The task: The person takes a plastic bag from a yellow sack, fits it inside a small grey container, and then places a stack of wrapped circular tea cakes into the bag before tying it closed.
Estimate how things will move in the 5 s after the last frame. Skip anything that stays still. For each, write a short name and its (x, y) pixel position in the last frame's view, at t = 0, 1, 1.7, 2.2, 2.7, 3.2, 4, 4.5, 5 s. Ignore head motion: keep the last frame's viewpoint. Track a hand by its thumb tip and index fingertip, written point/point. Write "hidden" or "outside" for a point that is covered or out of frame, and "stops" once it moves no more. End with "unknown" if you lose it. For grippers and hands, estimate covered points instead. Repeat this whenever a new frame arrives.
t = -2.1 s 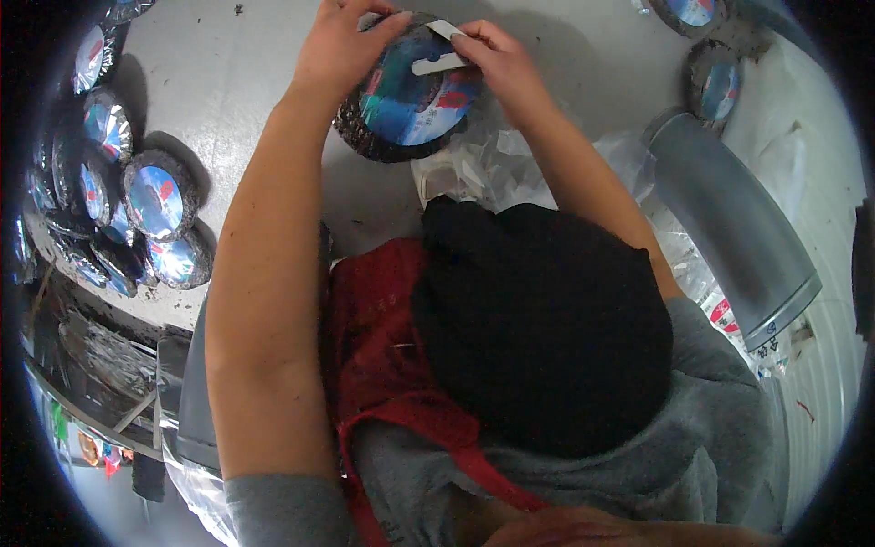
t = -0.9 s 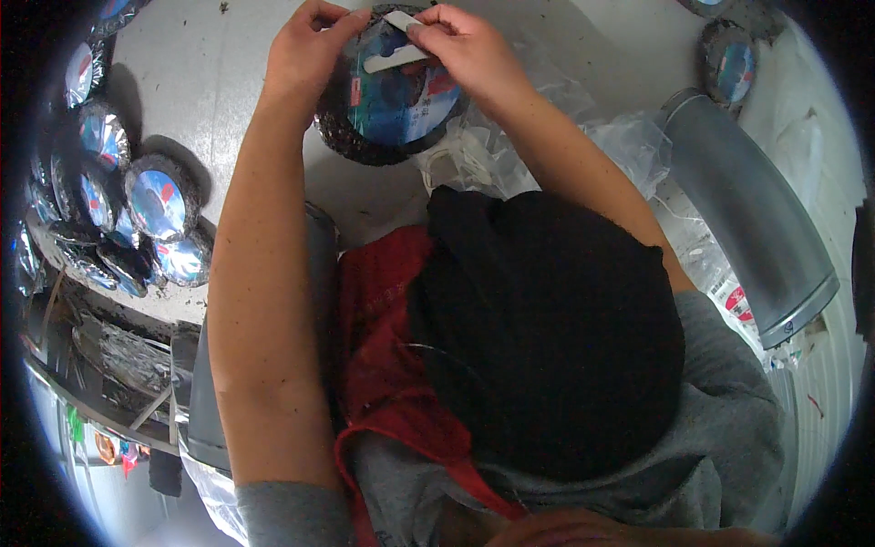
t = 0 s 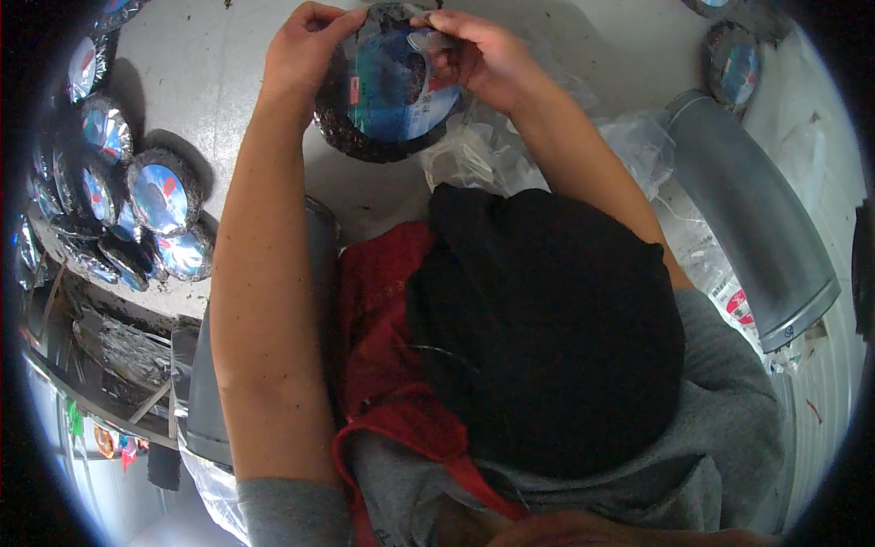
small flat metal blade: (429, 41) (523, 522) (440, 536) hidden hidden hidden hidden hidden hidden
clear bag filled with wrapped discs: hidden (270, 483) (270, 483) (270, 483) (261, 462) (264, 476) (256, 441) (262, 478) (282, 496)
single wrapped black disc with blue label: (388, 85) (393, 222) (393, 222) (393, 222) (393, 222) hidden hidden hidden hidden
left hand: (360, 15)/(348, 22) (500, 527)/(502, 497) (430, 497)/(422, 524) (394, 422)/(383, 421) (311, 499)/(283, 503) (253, 456)/(230, 473) (215, 434)/(217, 424) (302, 467)/(227, 493) (253, 495)/(265, 501)
right hand: (435, 21)/(415, 30) outside/(540, 541) outside (439, 438)/(424, 444) (298, 462)/(280, 460) (282, 493)/(275, 490) (204, 463)/(212, 461) (200, 475)/(200, 469) (244, 538)/(247, 531)

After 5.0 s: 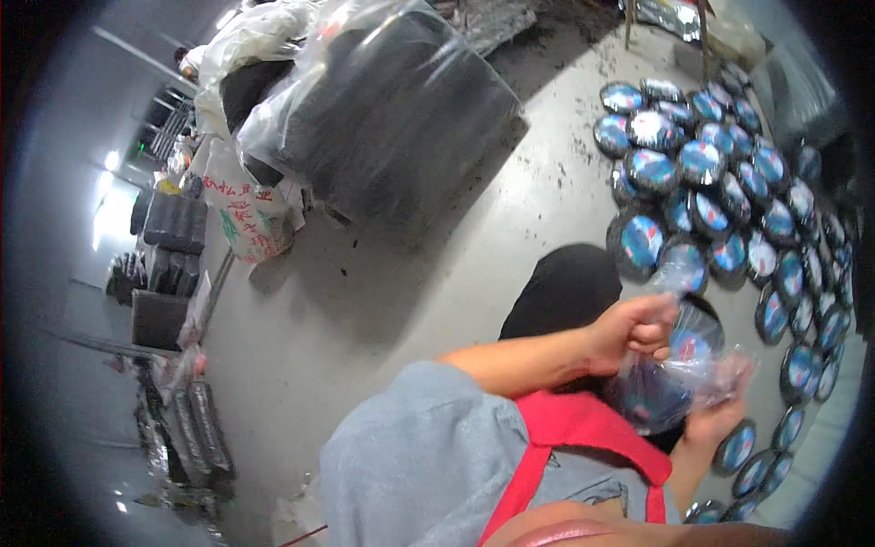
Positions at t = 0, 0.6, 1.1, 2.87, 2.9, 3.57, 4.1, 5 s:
clear bag filled with wrapped discs: (667, 358) (649, 361) (639, 381) (647, 380) (647, 381) (640, 382) (655, 362) (654, 359)
left hand: (671, 306)/(675, 330) (672, 368)/(671, 373) (629, 371)/(645, 347) (634, 381)/(667, 382) (633, 379)/(664, 384) (641, 378)/(641, 364) (683, 328)/(688, 329) (669, 366)/(670, 361)
right hand: (748, 387)/(739, 380) (640, 374)/(662, 340) (655, 398)/(662, 370) (632, 430)/(633, 416) (630, 436)/(631, 423) (662, 386)/(670, 384) (659, 378)/(667, 366) (680, 342)/(683, 322)

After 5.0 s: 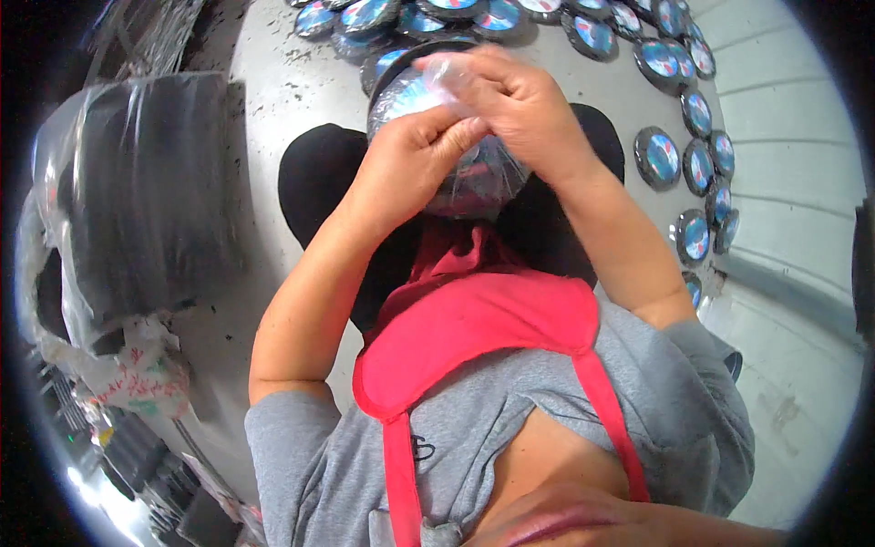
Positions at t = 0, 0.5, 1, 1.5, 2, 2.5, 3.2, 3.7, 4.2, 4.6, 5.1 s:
clear bag filled with wrapped discs: (451, 139) (462, 131) (470, 134) (464, 142) (462, 142) (454, 128) outside (236, 103) (283, 361) hidden hidden
grey cylindrical container: (448, 120) (448, 120) (448, 120) (448, 120) (448, 120) (448, 120) (448, 120) (448, 120) (448, 120) (448, 120) (427, 94)
left hand: (475, 130)/(480, 126) (478, 102)/(509, 54) (453, 132)/(456, 91) (454, 135)/(461, 112) (460, 89)/(457, 94) (445, 107)/(439, 96) (359, 78)/(382, 69) (142, 315)/(137, 278) (353, 315)/(353, 307) (264, 120)/(282, 95) (405, 12)/(395, 1)
right hand: (447, 95)/(437, 79) (441, 169)/(449, 139) (485, 129)/(468, 126) (486, 152)/(483, 145) (470, 94)/(493, 82) (460, 139)/(462, 94) unknown

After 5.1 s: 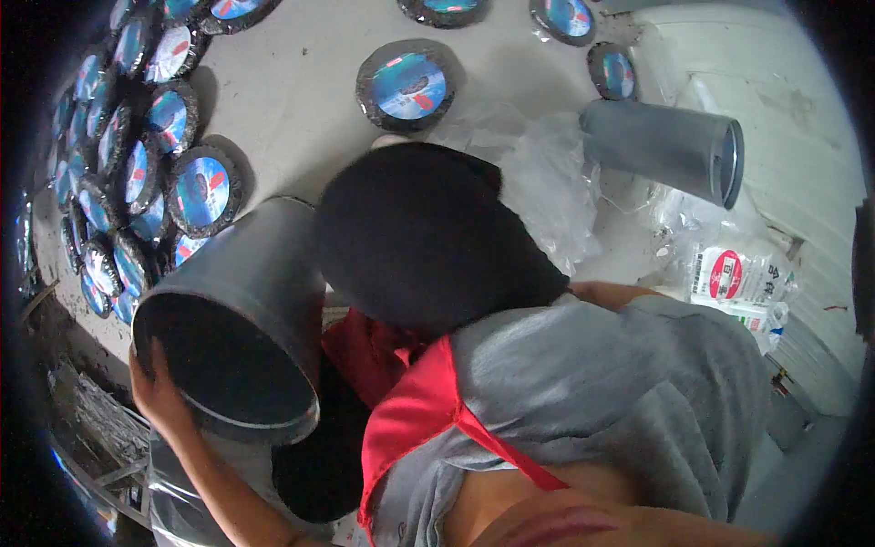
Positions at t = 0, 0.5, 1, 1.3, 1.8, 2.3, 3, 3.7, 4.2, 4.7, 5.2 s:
grey cylindrical container: (239, 325) (218, 294) (201, 287) (182, 280) (185, 322) (185, 322) (185, 322) (185, 322) (185, 322) (206, 309) (204, 306)
clear plastic bag: (540, 185) (540, 185) (523, 168) (522, 180) (279, 382) outside (139, 429) (196, 290) (248, 261) (234, 242) (200, 273)
left hand: (150, 344)/(136, 336) (106, 344)/(98, 340) (100, 326)/(91, 326) (82, 322)/(68, 310) (208, 441)/(208, 412) outside (143, 537)/(153, 517) (182, 434)/(173, 410) (206, 332)/(199, 313) (213, 321)/(213, 316) (180, 324)/(202, 310)
right hand: (543, 296)/(545, 296) (492, 303)/(496, 309) (456, 217)/(465, 210) (479, 149)/(483, 150) (406, 476)/(359, 486) (82, 403)/(60, 401) (110, 484)/(107, 478) (173, 202)/(180, 171) (267, 164)/(263, 184) (306, 205)/(295, 205) (261, 173)/(258, 179)

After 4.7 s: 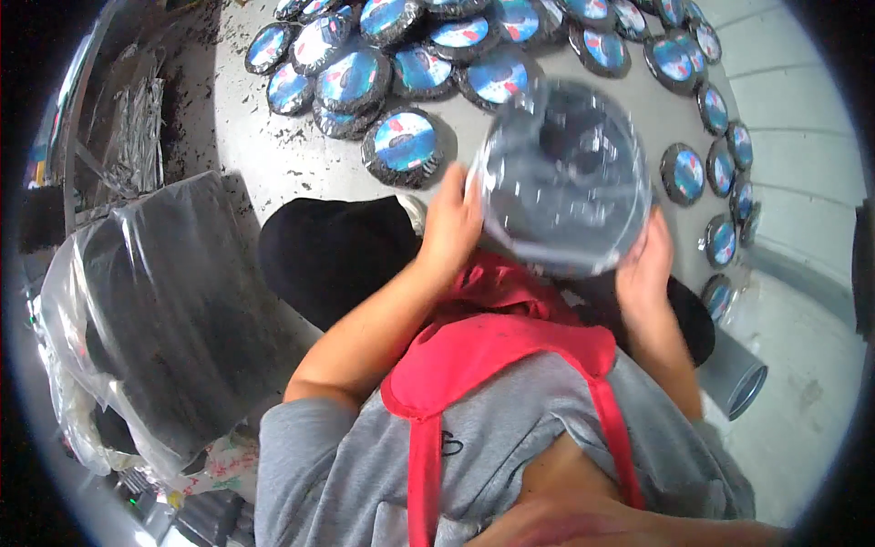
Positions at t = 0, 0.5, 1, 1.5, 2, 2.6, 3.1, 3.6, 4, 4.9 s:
grey cylindrical container: (561, 185) (559, 183) (554, 181) (540, 155) (561, 217) (564, 176) stops
clear plastic bag: (561, 175) (567, 189) (562, 192) (541, 155) (560, 216) (575, 177) stops
stack of wrapped black discs with blue labels: hidden hidden hidden hidden hidden (327, 41) (341, 87) (350, 97) (330, 97) (360, 44)
stack of wrapped black discs with blue labels: hidden hidden hidden hidden hidden outside (435, 18) (469, 6) (380, 15) (435, 18)
left hand: (472, 184)/(465, 181) (466, 153)/(480, 170) (469, 193)/(494, 190) (462, 167)/(465, 175) (485, 215)/(474, 223) (317, 58)/(298, 54) (320, 89)/(306, 86) (328, 100)/(315, 100) (306, 95)/(299, 99) (330, 47)/(324, 51)
right hand: (640, 218)/(632, 210) (633, 179)/(625, 178) (629, 159)/(614, 155) (608, 155)/(590, 155) (593, 210)/(597, 213) (465, 12)/outside (470, 41)/(456, 17) outside outside (448, 2)/outside

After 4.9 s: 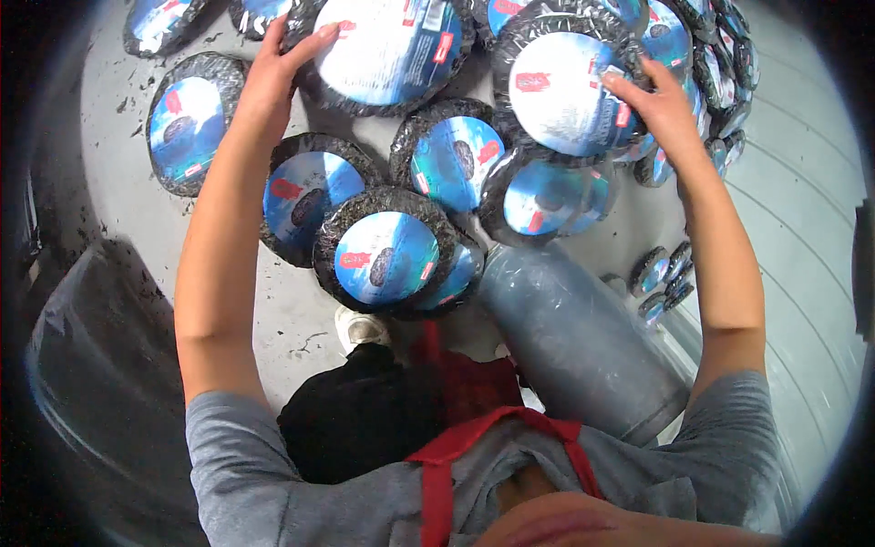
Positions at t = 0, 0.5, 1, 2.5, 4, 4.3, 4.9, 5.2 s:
stack of wrapped black discs with blue labels: (386, 38) (347, 127) (359, 182) (342, 220) (656, 412) (628, 424) hidden hidden
stack of wrapped black discs with blue labels: (569, 88) (532, 39) outside (424, 85) (699, 432) (672, 435) (640, 472) (652, 438)
left hand: (324, 35)/(298, 20) (297, 132)/(281, 117) (310, 175)/(288, 146) (308, 236)/(282, 182) (650, 407)/(691, 382) (637, 439)/(651, 401) (628, 476)/(669, 463) (623, 447)/(669, 425)
right hand: (605, 78)/(623, 58) (588, 36)/(576, 38) outside (465, 76)/(473, 37) (718, 432)/(717, 413) (695, 429)/(690, 412) (678, 436)/(711, 402) (663, 347)/(668, 332)

